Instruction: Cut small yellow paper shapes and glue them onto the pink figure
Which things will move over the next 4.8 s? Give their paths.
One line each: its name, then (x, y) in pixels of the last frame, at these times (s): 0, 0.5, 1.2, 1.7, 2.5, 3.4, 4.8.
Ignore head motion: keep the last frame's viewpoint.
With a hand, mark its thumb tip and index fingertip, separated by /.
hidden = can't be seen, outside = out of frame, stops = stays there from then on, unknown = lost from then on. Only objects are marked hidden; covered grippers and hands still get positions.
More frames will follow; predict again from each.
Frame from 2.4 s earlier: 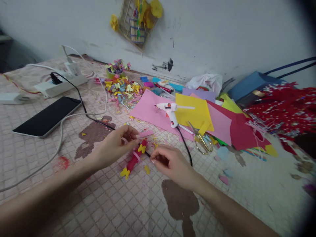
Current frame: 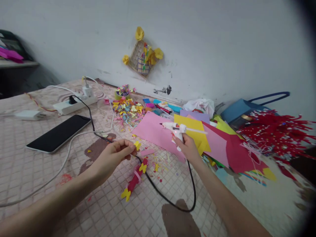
pink paper figure with yellow bows: (135, 179) (135, 179) (135, 179) (135, 179) (135, 179) (135, 179) (138, 171)
small yellow paper bow: (137, 145) (137, 145) (138, 146) (138, 147) hidden (143, 158) hidden
white hot glue gun: (177, 130) (173, 156) (167, 159) (167, 159) (174, 134) stops
left hand: (136, 146)/(135, 151) (137, 146)/(136, 150) (137, 148)/(137, 151) (138, 148)/(137, 152) (140, 157)/(140, 161) (142, 163)/(143, 163) (147, 174)/(146, 177)
right hand: (174, 137)/(174, 138) (170, 165)/(166, 163) (164, 167)/(166, 168) (163, 166)/(166, 168) (170, 140)/(168, 138) (147, 165)/(148, 169) (142, 216)/(132, 207)

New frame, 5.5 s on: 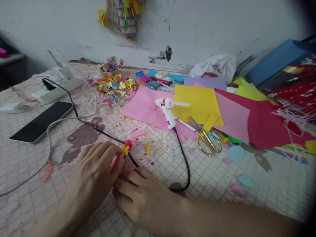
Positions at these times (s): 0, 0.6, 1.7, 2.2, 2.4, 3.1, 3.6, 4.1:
pink paper figure with yellow bows: (122, 155) (123, 154) (118, 158) (116, 163) (115, 163) (118, 157) stops
left hand: (124, 155)/(123, 160) (124, 154)/(124, 159) (122, 158)/(119, 149) (105, 159)/(106, 155) (111, 157)/(116, 151) (125, 153)/(121, 155) stops
right hand: (119, 203)/(118, 196) (120, 203)/(117, 195) (120, 204)/(116, 194) (118, 207)/(110, 192) (117, 208)/(110, 192) (117, 208)/(113, 196) stops

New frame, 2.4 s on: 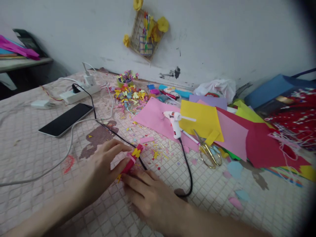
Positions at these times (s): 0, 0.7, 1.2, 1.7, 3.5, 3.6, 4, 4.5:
pink paper figure with yellow bows: (130, 163) (133, 158) (134, 157) (134, 157) (136, 113) (139, 109) (146, 114) (145, 114)
left hand: (128, 157)/(132, 152) (138, 154)/(134, 156) (139, 154)/(134, 157) (139, 153)/(134, 157) (136, 119)/(135, 106) (140, 115)/(139, 103) (145, 114)/(142, 104) (141, 124)/(140, 126)
right hand: (129, 202)/(123, 188) (129, 203)/(125, 193) (130, 202)/(126, 193) (129, 202)/(126, 193) (139, 209)/(133, 200) (142, 205)/(135, 197) (149, 198)/(140, 189) (183, 159)/(174, 154)

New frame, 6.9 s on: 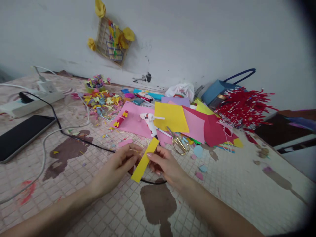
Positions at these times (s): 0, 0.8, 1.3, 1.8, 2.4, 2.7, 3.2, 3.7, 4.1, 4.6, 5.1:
yellow paper strip: (145, 160) (149, 152) (140, 155) (122, 168) (123, 164) (120, 164) stops
gold-handled scissors: (178, 142) (178, 142) (177, 140) (180, 140) (155, 164) (152, 166) stops
left hand: (139, 157)/(143, 153) (143, 164)/(143, 166) (139, 155)/(135, 161) (137, 149)/(133, 155) (136, 151)/(131, 156) stops
right hand: (147, 154)/(148, 157) (147, 154)/(147, 159) (177, 141)/(181, 142) (179, 143)/(183, 143) (153, 173)/(155, 176) (156, 171)/(154, 180) (154, 174)/(155, 181) stops

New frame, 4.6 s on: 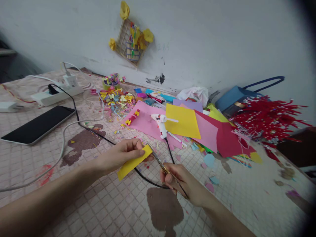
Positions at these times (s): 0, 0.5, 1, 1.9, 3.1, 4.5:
yellow paper strip: (134, 163) (134, 163) (134, 162) (151, 159) (158, 158) (166, 154)
gold-handled scissors: (165, 170) (165, 170) (169, 163) (187, 143) (190, 145) (190, 145)
left hand: (149, 152)/(141, 155) (148, 152)/(141, 155) (147, 151)/(141, 154) (148, 158)/(147, 167) (154, 166)/(150, 161) (156, 168)/(150, 168)
right hand: (166, 176)/(165, 185) (165, 176)/(166, 186) (164, 165)/(170, 174) (183, 147)/(184, 149) (158, 162)/(156, 167) (168, 152)/(168, 160)

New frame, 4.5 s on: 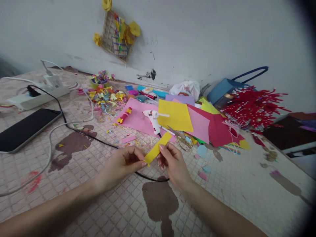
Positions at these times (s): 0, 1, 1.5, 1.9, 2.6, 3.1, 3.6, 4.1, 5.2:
yellow paper strip: (157, 149) (153, 149) (153, 149) (152, 148) (147, 152) (148, 152) (147, 150) stops
left hand: (148, 164)/(143, 164) (147, 161)/(142, 157) (146, 161)/(142, 153) (147, 160)/(143, 153) (149, 166)/(145, 171) (145, 158)/(143, 166) (145, 158)/(144, 153) (145, 160)/(144, 152) (144, 159)/(146, 158)
right hand: (160, 147)/(160, 155) (152, 155)/(153, 160) (152, 155)/(153, 161) (147, 159)/(152, 164) (148, 158)/(151, 165) (149, 157)/(152, 165) (153, 155)/(155, 157) (150, 160)/(151, 160) (150, 161)/(149, 158)

